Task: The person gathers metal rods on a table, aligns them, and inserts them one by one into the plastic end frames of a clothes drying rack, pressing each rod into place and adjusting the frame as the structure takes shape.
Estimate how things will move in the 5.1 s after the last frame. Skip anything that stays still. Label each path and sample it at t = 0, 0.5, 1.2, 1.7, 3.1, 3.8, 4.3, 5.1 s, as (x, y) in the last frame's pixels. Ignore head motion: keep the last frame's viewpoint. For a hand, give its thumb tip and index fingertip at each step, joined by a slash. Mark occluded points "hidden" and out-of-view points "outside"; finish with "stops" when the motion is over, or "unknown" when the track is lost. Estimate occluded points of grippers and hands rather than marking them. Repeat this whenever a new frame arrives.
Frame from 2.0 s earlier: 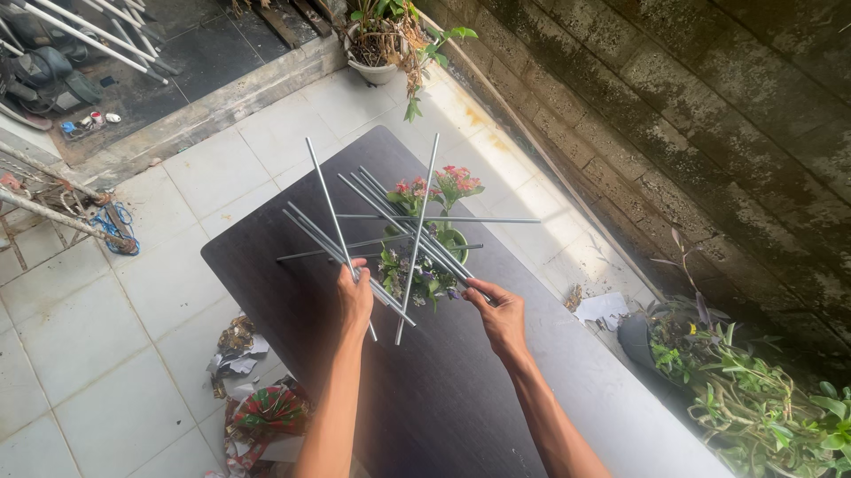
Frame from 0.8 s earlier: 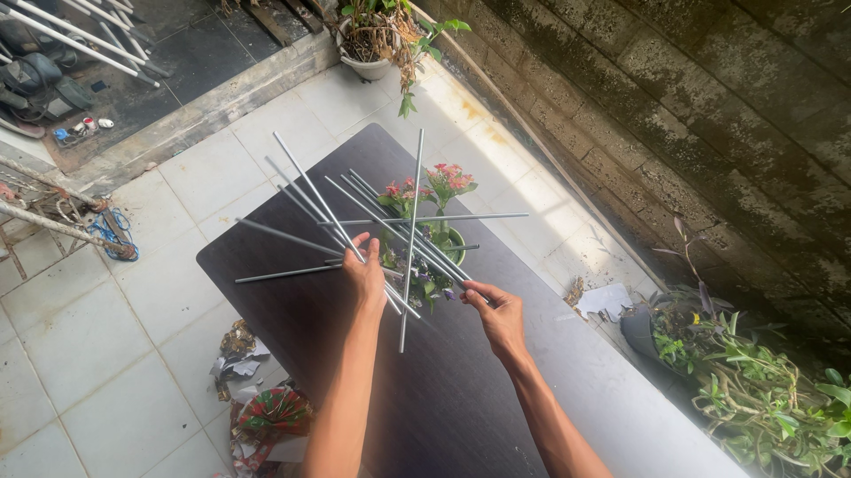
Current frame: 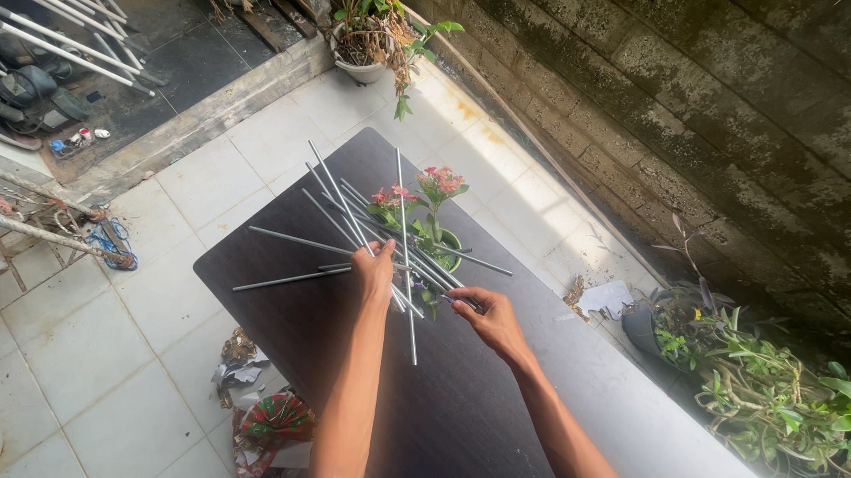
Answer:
large bunch of metal rods: (364, 247) (365, 247) (368, 251) (380, 247) (374, 247) (357, 250) (354, 258) (336, 293)
small bunch of metal rods: (402, 242) (403, 242) (401, 247) (404, 244) (419, 236) (428, 241) (431, 243) (417, 244)
left hand: (393, 239)/(387, 243) (395, 240)/(383, 243) (396, 243)/(384, 246) (410, 242)/(408, 247) (399, 248)/(399, 250) (384, 254)/(383, 254) (382, 259)/(381, 259) (365, 291)/(367, 293)
right hand: (456, 305)/(453, 296) (456, 295)/(463, 281) (463, 268)/(464, 256) (464, 270)/(464, 263) (498, 278)/(498, 267) (519, 291)/(519, 280) (521, 294)/(521, 284) (423, 333)/(429, 324)

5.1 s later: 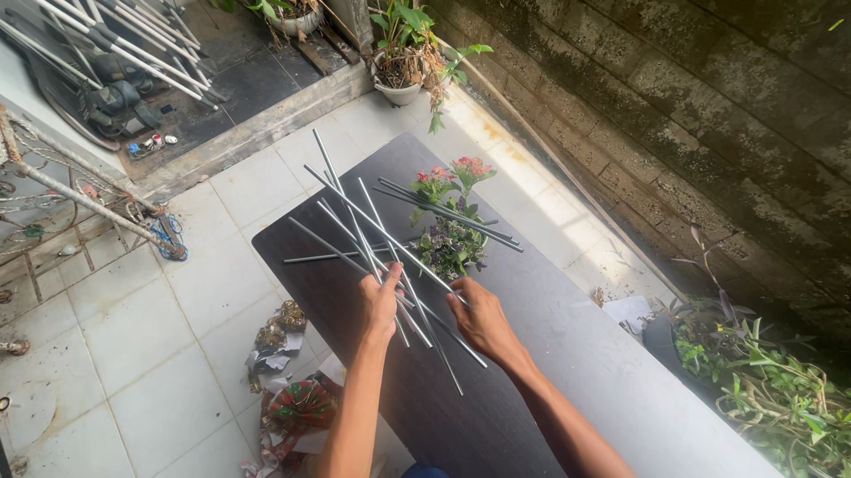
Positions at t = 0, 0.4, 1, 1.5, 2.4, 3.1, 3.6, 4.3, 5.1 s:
large bunch of metal rods: (372, 266) (356, 286) (347, 321) (344, 325) (349, 308) (356, 279) (336, 287) (327, 320) (323, 321)
silver metal rod: (388, 236) (382, 244) (402, 287) (403, 299) stops
silver metal rod: hidden hidden hidden hidden hidden (419, 286) (432, 295) (415, 318) (413, 327)
left hand: (398, 265)/(399, 268) (384, 285)/(385, 287) (371, 316)/(373, 320) (367, 321)/(369, 325) (376, 307)/(377, 308) (393, 285)/(399, 282) (373, 297)/(378, 294) (362, 328)/(368, 324) (358, 329)/(364, 325)
right hand: (449, 294)/(454, 289) (442, 302)/(443, 295) (440, 332)/(439, 326) (439, 339)/(441, 334) (410, 328)/(410, 322) (434, 315)/(437, 307) (440, 316)/(444, 309) (426, 329)/(428, 325) (419, 340)/(427, 334)

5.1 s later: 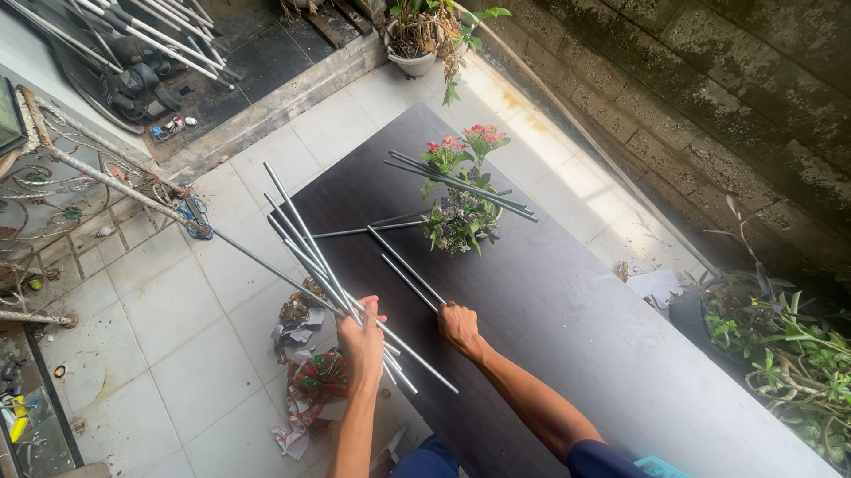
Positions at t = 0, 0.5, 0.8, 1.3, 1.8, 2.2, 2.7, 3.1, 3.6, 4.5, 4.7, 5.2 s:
large bunch of metal rods: (338, 295) (353, 281) (362, 273) (357, 268) (342, 280) (340, 295) (336, 300) (342, 297) (356, 286) (359, 284) (373, 293) (389, 299)
silver metal rod: hidden hidden hidden (355, 243) (405, 266) (417, 289) (428, 298) (430, 297) hidden hidden hidden hidden
silver metal rod: hidden hidden hidden hidden hidden hidden hidden hidden hidden (399, 277) (426, 296) (446, 321)
left hand: (372, 302)/(378, 299) (387, 294)/(391, 292) (400, 287)/(407, 285) (401, 286)/(400, 277) (384, 301)/(385, 286) (370, 322)/(376, 297) (364, 323)/(371, 303) (368, 319)/(375, 300) (387, 303)/(389, 286) (393, 301)/(389, 284) (404, 304)/(401, 286) (418, 313)/(416, 291)
right hand: (434, 313)/(442, 308) (413, 289)/(412, 283) (409, 296)/(409, 289) (418, 317)/(421, 309) (426, 304)/(431, 296) (431, 304)/(432, 299) (441, 309)/(444, 310) (445, 312)/(451, 312) (399, 324)/(394, 325) (458, 334)/(458, 325) (474, 346)/(474, 337) (493, 354)/(490, 349)

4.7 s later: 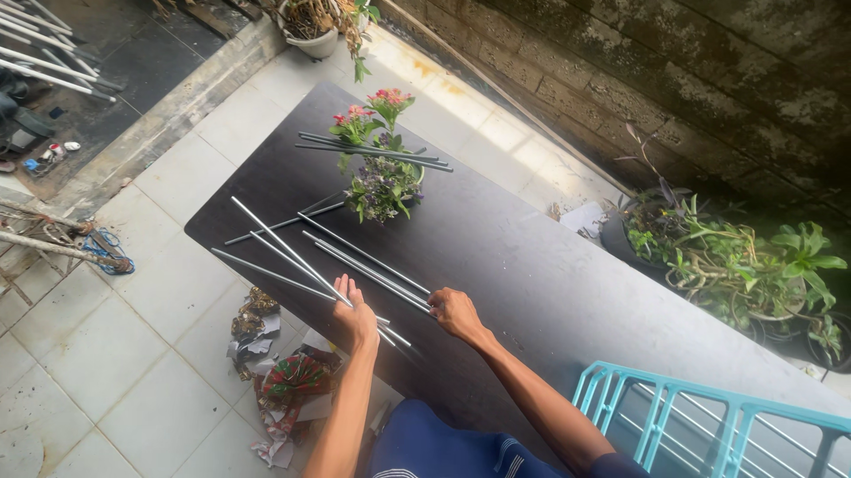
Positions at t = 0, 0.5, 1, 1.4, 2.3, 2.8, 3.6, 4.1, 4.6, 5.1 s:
large bunch of metal rods: (316, 281) (336, 284) (341, 279) (343, 264) (332, 286) (327, 294) (324, 285) (338, 285) (344, 298) (341, 317)
silver metal rod: (372, 274) (398, 292) (386, 284) hidden hidden hidden hidden hidden hidden hidden
silver metal rod: hidden hidden hidden (351, 261) (389, 286) (391, 287) (391, 289) (391, 289) hidden hidden
silver metal rod: hidden hidden hidden hidden hidden hidden hidden (325, 273) (389, 287) (388, 289)
left hand: (351, 286)/(344, 269) (367, 291)/(361, 271) (373, 286)/(369, 269) (385, 277)/(376, 260) (366, 299)/(342, 280) (360, 304)/(323, 305) (357, 298)/(355, 290) (368, 293)/(369, 284) (356, 298)/(373, 307) (354, 318)/(365, 319)
right hand: (429, 309)/(427, 301) (448, 313)/(446, 309) (442, 313)/(447, 302) (411, 313)/(406, 307) (439, 304)/(440, 296) (443, 306)/(441, 301) (394, 328)/(388, 319) (404, 323)/(399, 317) (445, 312)/(442, 306) (451, 313)/(448, 306)

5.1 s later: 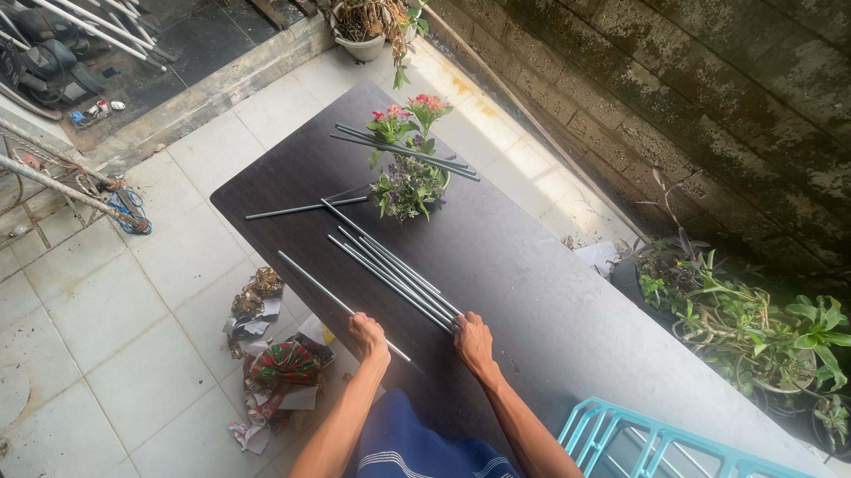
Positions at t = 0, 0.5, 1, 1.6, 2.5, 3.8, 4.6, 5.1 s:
large bunch of metal rods: (344, 305) (352, 302) (355, 286) (383, 294) (391, 293) stops
left hand: (357, 309)/(367, 312) (372, 296)/(380, 308) (401, 289)/(401, 299) (406, 300)/(389, 292) (407, 297)/(394, 277) (604, 369)/(632, 327) outside/(770, 477) outside
right hand: (451, 320)/(450, 313) (441, 309)/(441, 304) (425, 319)/(425, 308) (435, 333)/(436, 325) (449, 316)/(456, 296) (634, 417)/(715, 420) outside outside

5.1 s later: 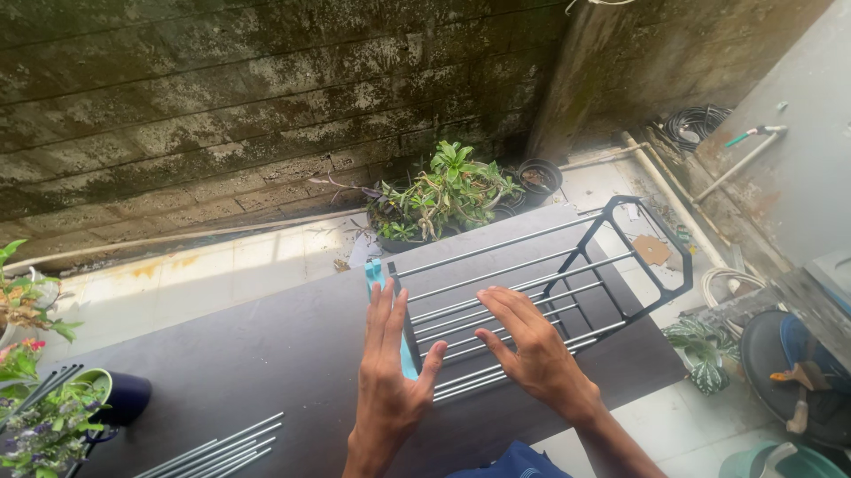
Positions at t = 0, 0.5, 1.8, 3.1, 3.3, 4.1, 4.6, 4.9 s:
left hand: (440, 345)/(402, 290) (444, 338)/(403, 289) (455, 348)/(406, 295) (471, 314)/(476, 308) (478, 312)/(479, 311) (497, 315)/(488, 300) (492, 312)/(486, 303) (491, 312)/(486, 306)
right hand: (479, 334)/(478, 293) (515, 302)/(513, 270) (522, 301)/(523, 293) (545, 290)/(546, 286) (547, 287)/(547, 284) (541, 292)/(547, 287) (547, 287)/(548, 288) (541, 298)/(547, 288)

